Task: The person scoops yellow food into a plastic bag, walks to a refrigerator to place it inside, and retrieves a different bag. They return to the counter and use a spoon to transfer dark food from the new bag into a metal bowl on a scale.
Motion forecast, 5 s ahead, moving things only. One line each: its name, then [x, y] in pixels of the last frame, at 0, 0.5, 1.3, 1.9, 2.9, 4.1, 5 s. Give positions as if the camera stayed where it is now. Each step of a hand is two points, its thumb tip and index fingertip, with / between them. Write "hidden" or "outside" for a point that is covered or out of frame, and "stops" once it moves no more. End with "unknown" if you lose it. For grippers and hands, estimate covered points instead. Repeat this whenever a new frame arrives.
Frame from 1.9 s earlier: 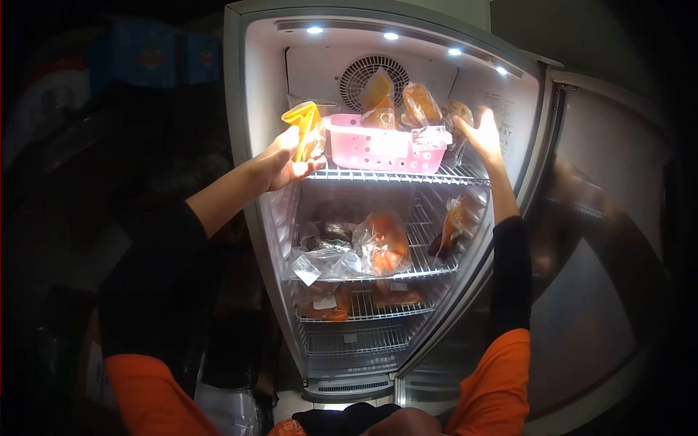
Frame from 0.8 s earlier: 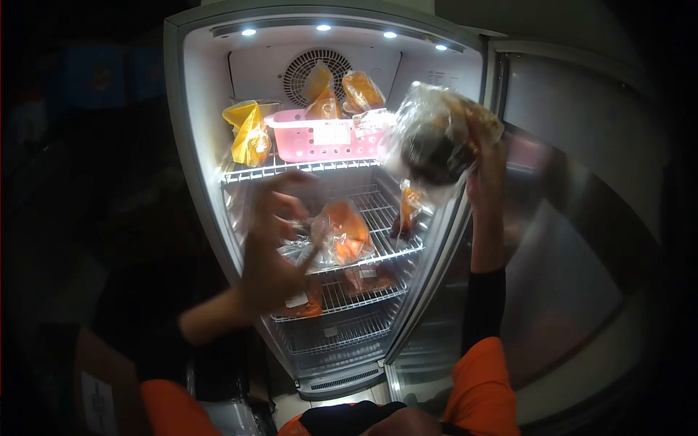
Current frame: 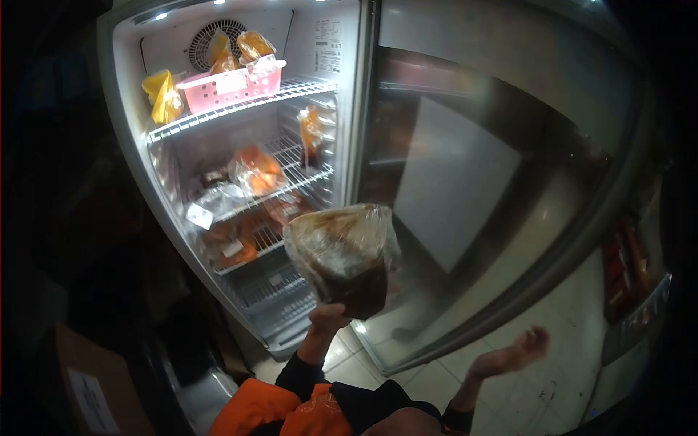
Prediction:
clear plastic bag of dark brown food: [344, 259] [495, 375] [547, 273] [564, 215] [567, 179] [581, 157] [584, 157]
glass refrigerator door: [480, 191] [462, 220] [482, 166] hidden hidden hidden hidden
left hand: [342, 312]/[370, 250] [473, 417]/[486, 373] [556, 266]/[556, 265] [561, 216]/[562, 217] [564, 178]/[567, 183] [579, 153]/[580, 154] [581, 153]/[581, 151]
right hand: [522, 342]/[537, 323] [487, 358]/[471, 352] [545, 284]/[538, 284] [584, 215]/[579, 215] [575, 178]/[575, 180] [578, 156]/[580, 158] [585, 155]/[583, 156]

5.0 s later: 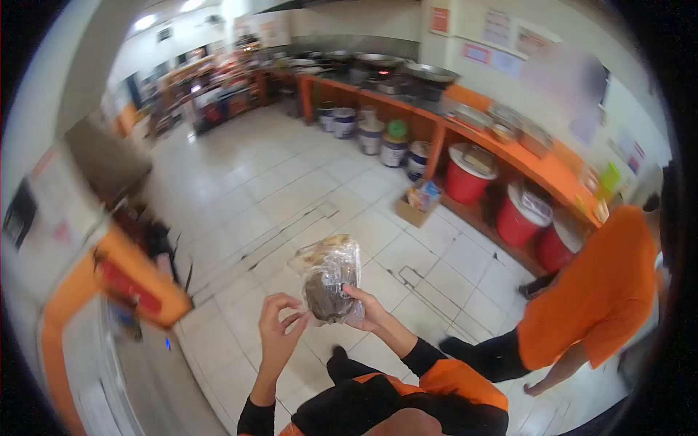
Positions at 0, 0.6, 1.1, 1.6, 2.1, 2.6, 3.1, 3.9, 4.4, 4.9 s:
clear plastic bag of dark brown food: [330, 280] [192, 122] [172, 100] [163, 90] [183, 112] [187, 112] [168, 107] [164, 100] [169, 95] [173, 91]
left hand: [305, 318]/[293, 304] [203, 278]/[201, 280] [191, 210]/[190, 212] [188, 191]/[187, 194] [179, 169]/[179, 171] [171, 106]/[172, 107] [149, 93]/[145, 91] [150, 88]/[148, 86] unknown
right hand: [341, 286]/[318, 285] [193, 119]/[186, 128] [159, 89]/[153, 96] [163, 88]/[159, 92] [186, 110]/[184, 114] [187, 113]/[188, 114] [170, 106]/[169, 108] [165, 99]/[164, 101] unknown

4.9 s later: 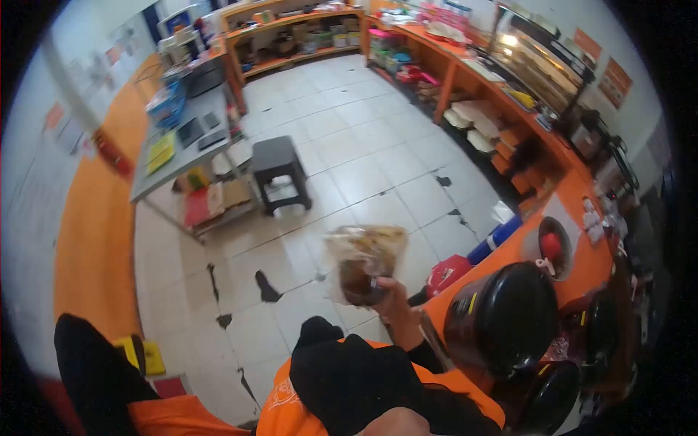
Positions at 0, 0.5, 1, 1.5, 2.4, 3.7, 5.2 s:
clear plastic bag of dark brown food: [365, 265] [399, 101] [433, 69] [460, 54] [535, 79] [542, 85] [548, 93]
right hand: [385, 279]/[361, 270] [407, 108]/[397, 103] [437, 73]/[433, 70] [464, 60]/[460, 58] [534, 78]/[545, 78] [543, 84]/[544, 83] [555, 97]/[554, 94]

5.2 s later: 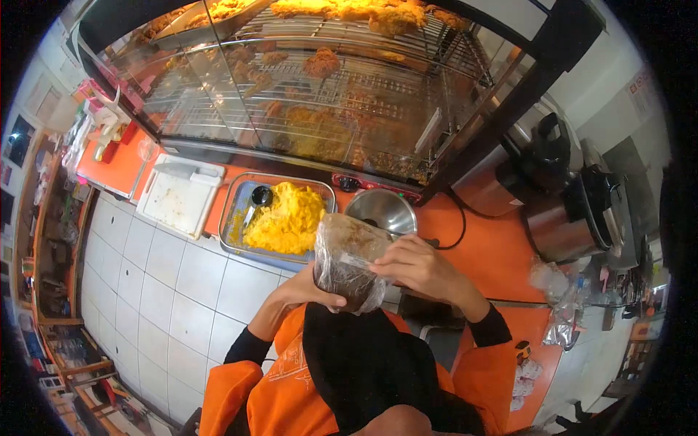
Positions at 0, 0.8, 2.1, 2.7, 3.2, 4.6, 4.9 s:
clear plastic bag of dark brown food: [351, 263] [350, 274] [367, 294] [364, 301] [362, 300] [347, 293] [336, 284]
left hand: [344, 301]/[349, 259] [349, 309]/[355, 270] [342, 328]/[359, 304] [341, 331]/[357, 303] [338, 327]/[352, 304] [338, 315]/[353, 281] [347, 289]/[357, 260]
right hand: [389, 278]/[379, 268] [365, 267]/[360, 251] [365, 262]/[371, 262] [415, 282]/[424, 284] [404, 289]/[412, 287] [413, 282]/[402, 270] [427, 286]/[419, 268]

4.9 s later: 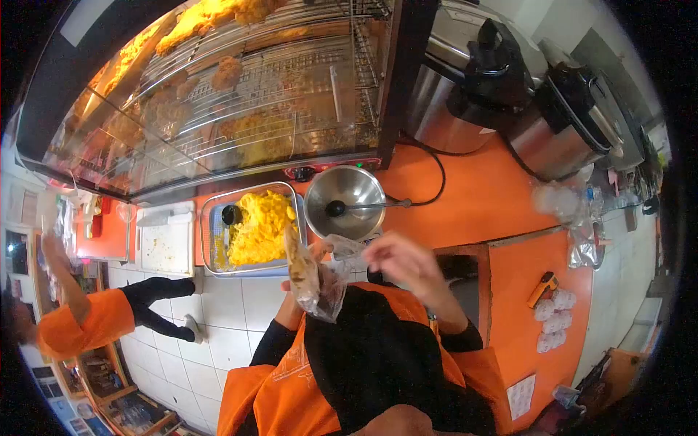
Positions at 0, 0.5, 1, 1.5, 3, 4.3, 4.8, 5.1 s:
clear plastic bag of dark brown food: [316, 278] [319, 283] [311, 278] [318, 284] [338, 286] [350, 294] [349, 286] [341, 287]
left hand: [326, 281]/[332, 246] [330, 285]/[339, 252] [326, 290]/[338, 259] [317, 284]/[334, 254] [328, 309]/[323, 264] [332, 305]/[339, 283] [334, 297]/[338, 272] [331, 298]/[334, 279]
right hand: [382, 265]/[371, 246] [318, 274]/[319, 258] [310, 270]/[312, 254] [330, 273]/[320, 266] [369, 258]/[363, 254] [374, 293]/[380, 283] [367, 278]/[374, 264] [338, 272]/[339, 253]

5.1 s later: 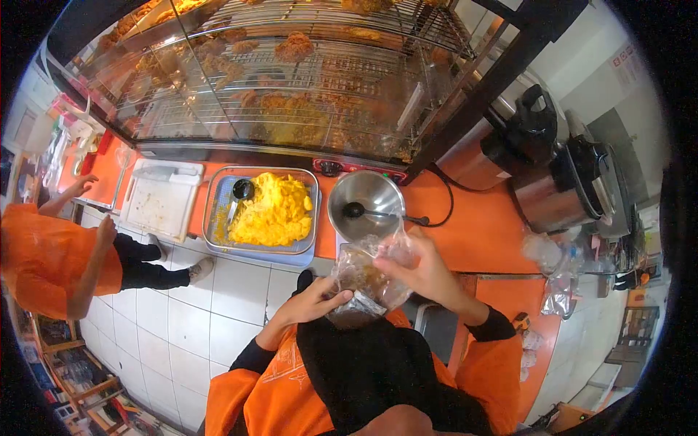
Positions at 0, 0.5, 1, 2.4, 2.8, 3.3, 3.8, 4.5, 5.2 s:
clear plastic bag of dark brown food: [369, 283] [353, 291] [375, 289] [406, 318] [440, 322] [433, 307] [425, 309] [427, 327] [352, 253]
left hand: [351, 294]/[355, 276] [350, 288]/[347, 284] [342, 284]/[343, 288] [345, 334]/[377, 293] [426, 378]/[416, 332] [419, 333]/[418, 330] [410, 325]/[402, 323] [412, 387]/[407, 371] [282, 219]/[327, 217]
right hand: [379, 267]/[381, 250] [374, 302]/[365, 281] [418, 298]/[423, 284] [433, 336]/[448, 333] [441, 346]/[460, 349] [445, 324]/[456, 320] [454, 337]/[456, 328] [432, 375]/[447, 377] [365, 288]/[367, 260]

